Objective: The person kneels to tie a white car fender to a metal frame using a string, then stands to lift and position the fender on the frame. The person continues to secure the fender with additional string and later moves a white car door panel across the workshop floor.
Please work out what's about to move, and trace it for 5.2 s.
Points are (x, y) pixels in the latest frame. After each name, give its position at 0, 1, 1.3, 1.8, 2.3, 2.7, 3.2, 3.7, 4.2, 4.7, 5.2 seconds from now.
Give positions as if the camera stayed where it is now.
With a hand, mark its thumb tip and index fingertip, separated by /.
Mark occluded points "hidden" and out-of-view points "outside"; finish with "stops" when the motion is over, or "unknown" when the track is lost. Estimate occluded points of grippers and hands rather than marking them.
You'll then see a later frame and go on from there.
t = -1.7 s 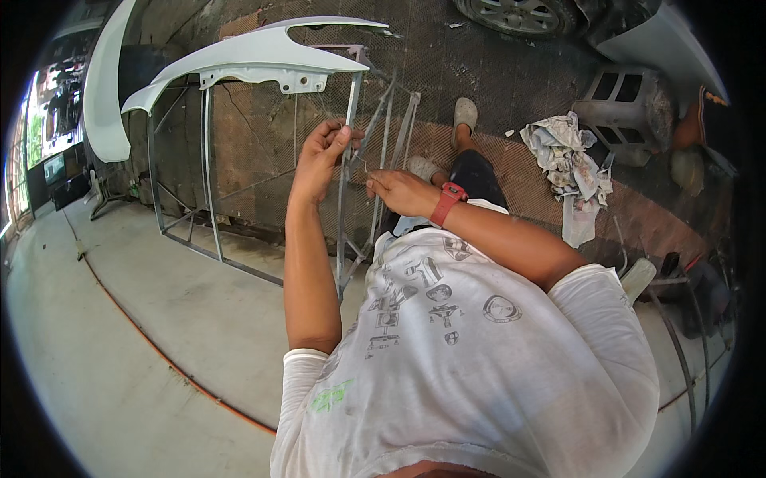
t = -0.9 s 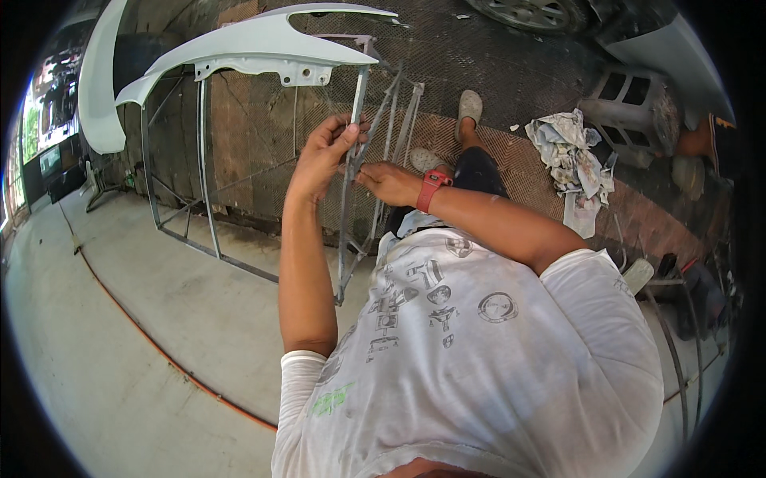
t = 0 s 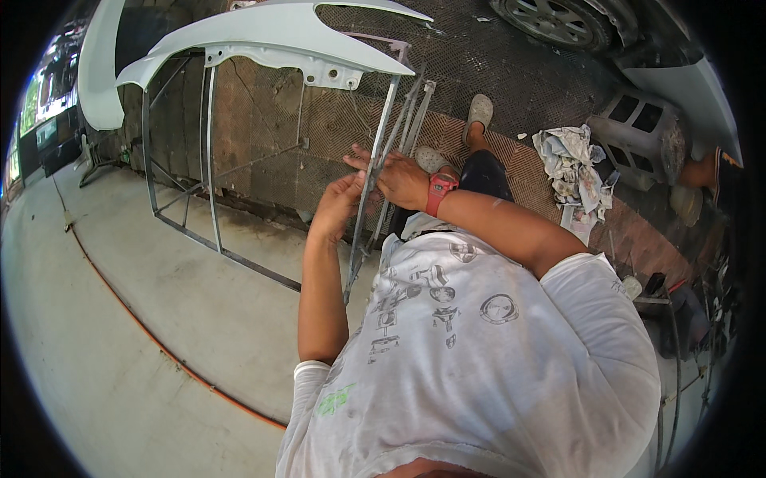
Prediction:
thin tie wire: (363, 161) (366, 133) (367, 132) (369, 133) (378, 133) (379, 114) (378, 107) (378, 106) (385, 99) (386, 110) (391, 126)
left hand: (362, 172)/(375, 184) (354, 156)/(357, 152) (355, 153)/(358, 148) (361, 153)/(365, 142) (384, 135)/(387, 126) (383, 113)/(399, 113) (388, 113)/(404, 107) (396, 122)/(402, 112) (397, 127)/(399, 123) (394, 129)/(391, 129) (390, 132)/(385, 133)
right hand: (369, 182)/(347, 159) (409, 168)/(406, 139) (413, 133)/(414, 119) (386, 127)/(385, 116) (381, 136)/(380, 124) (384, 129)/(383, 120) (382, 130)/(380, 119) (385, 129)/(386, 118) (413, 134)/(407, 129) (438, 154)/(436, 146) (427, 147)/(429, 141)

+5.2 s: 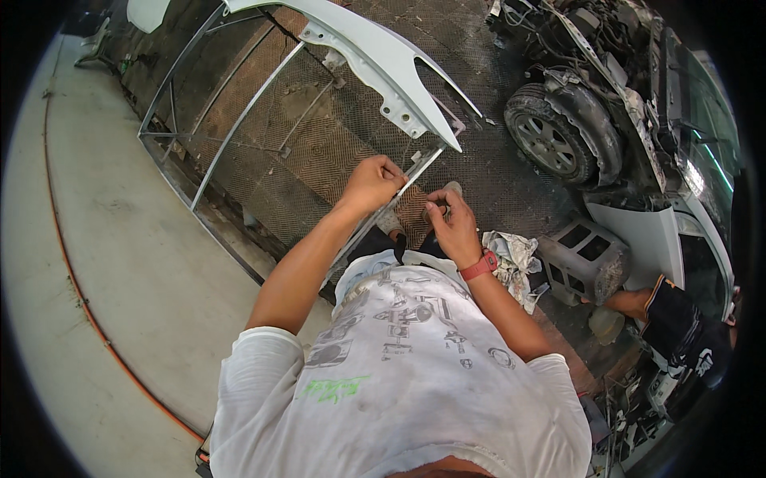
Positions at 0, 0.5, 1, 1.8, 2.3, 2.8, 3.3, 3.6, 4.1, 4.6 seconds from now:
thin tie wire: (407, 177) (413, 176) (413, 176) (411, 176) (410, 177) (412, 182) (405, 179) (408, 176) (406, 165) (403, 154)
right hand: (431, 206)/(433, 201) (414, 196)/(414, 194) (403, 187)/(397, 184) (405, 185)/(400, 190) (405, 185)/(401, 191) (405, 184)/(410, 190) (394, 183)/(411, 185) (413, 191)/(430, 200) (470, 218)/(473, 230) (475, 230)/(477, 242)

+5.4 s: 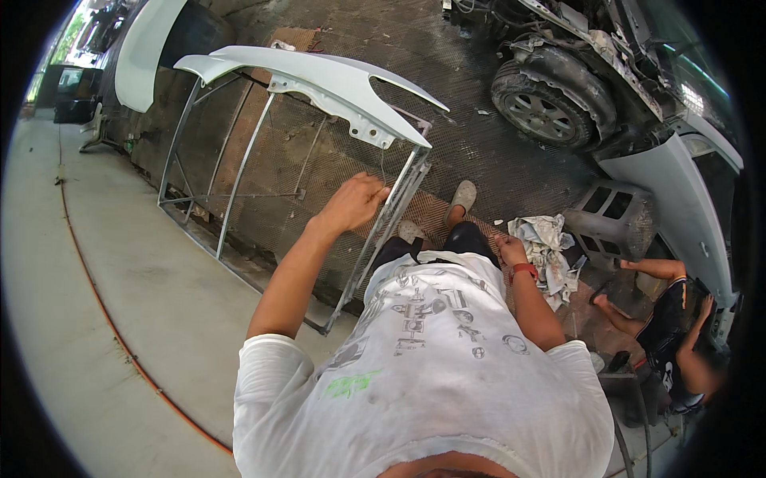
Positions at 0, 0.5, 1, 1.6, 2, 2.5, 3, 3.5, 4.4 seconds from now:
left hand: (385, 191)/(377, 198) (377, 195)/(373, 196) (377, 203)/(361, 203) (381, 215)/(359, 211) (384, 216)/(363, 213) (359, 164)/(367, 183) (365, 168)/(357, 187) (364, 169)/(348, 179) (387, 211)/(371, 212)
right hand: (495, 235)/(499, 246) (490, 235)/(493, 246) (498, 225)/(503, 236) (512, 211)/(516, 220) (521, 184)/(527, 192) (526, 186)/(531, 192) (536, 188)/(541, 197) (528, 180)/(533, 188) (518, 187)/(524, 193)

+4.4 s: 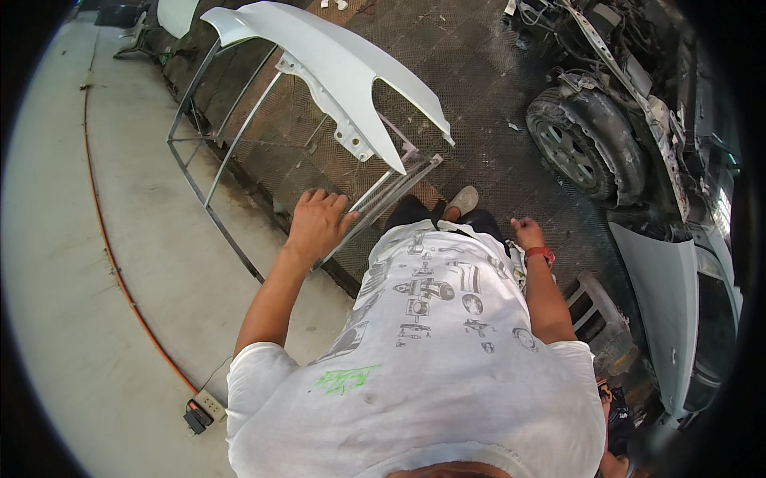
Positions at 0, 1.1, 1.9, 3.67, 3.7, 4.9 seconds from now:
white car fender: (333, 57) (333, 57) (328, 53) (320, 74) (320, 73) (293, 34)
left hand: (355, 213)/(341, 209) (354, 228)/(343, 193) (431, 124)/(407, 119) (262, 67)/(262, 81) (262, 68)/(262, 82) outside/(402, 9)
right hand: (511, 220)/(516, 227) (486, 260)/(495, 265) (562, 260)/(561, 266) (547, 77)/(553, 81) (546, 75)/(552, 79) outside

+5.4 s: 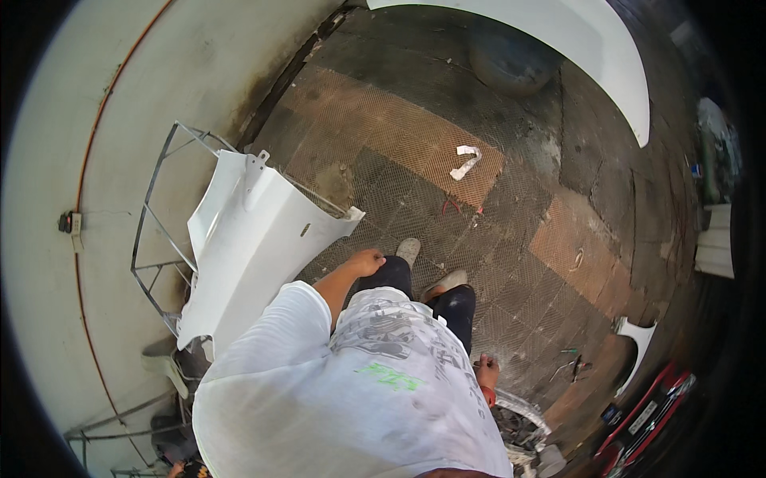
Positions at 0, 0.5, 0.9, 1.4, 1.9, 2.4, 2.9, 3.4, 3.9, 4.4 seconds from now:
white car fender: (249, 245) (249, 245) (249, 245) (249, 245) (249, 245) (249, 245) (249, 245) (266, 262) (291, 233) (280, 239)
metal frame stand: (168, 233) (168, 233) (168, 233) (168, 233) (168, 233) (168, 233) (197, 217) (220, 228) (234, 202) (221, 201)
left hand: (384, 259)/(378, 255) (389, 277)/(385, 280) (388, 253)/(389, 261) (289, 139)/(291, 147) (258, 179)/(272, 205) (247, 163)/(260, 182) (246, 166)/(257, 178) (274, 174)/(286, 186) (290, 135)/(303, 150) (366, 71)/(375, 79)
right hand: (482, 352)/(480, 358) (551, 264)/(552, 270) (521, 200)/(525, 205) (447, 61)/(454, 64) (309, 36)/(311, 35) (237, 69)/(241, 68) (170, 131)/(176, 132) (187, 136)/(194, 136) (201, 106)/(206, 114) (240, 93)/(240, 93)

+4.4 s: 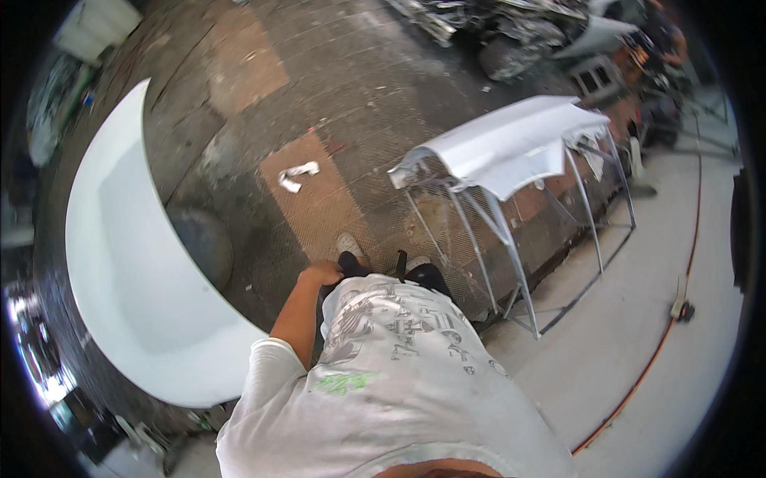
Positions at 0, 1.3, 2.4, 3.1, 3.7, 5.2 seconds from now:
left hand: (349, 277)/(344, 269) (239, 140)/(238, 151) (200, 31)/(200, 41) (202, 10)/(204, 17) outside outside
right hand: (482, 342)/(479, 347) (396, 162)/(399, 167) (308, 4)/(317, 8) outside outside outside

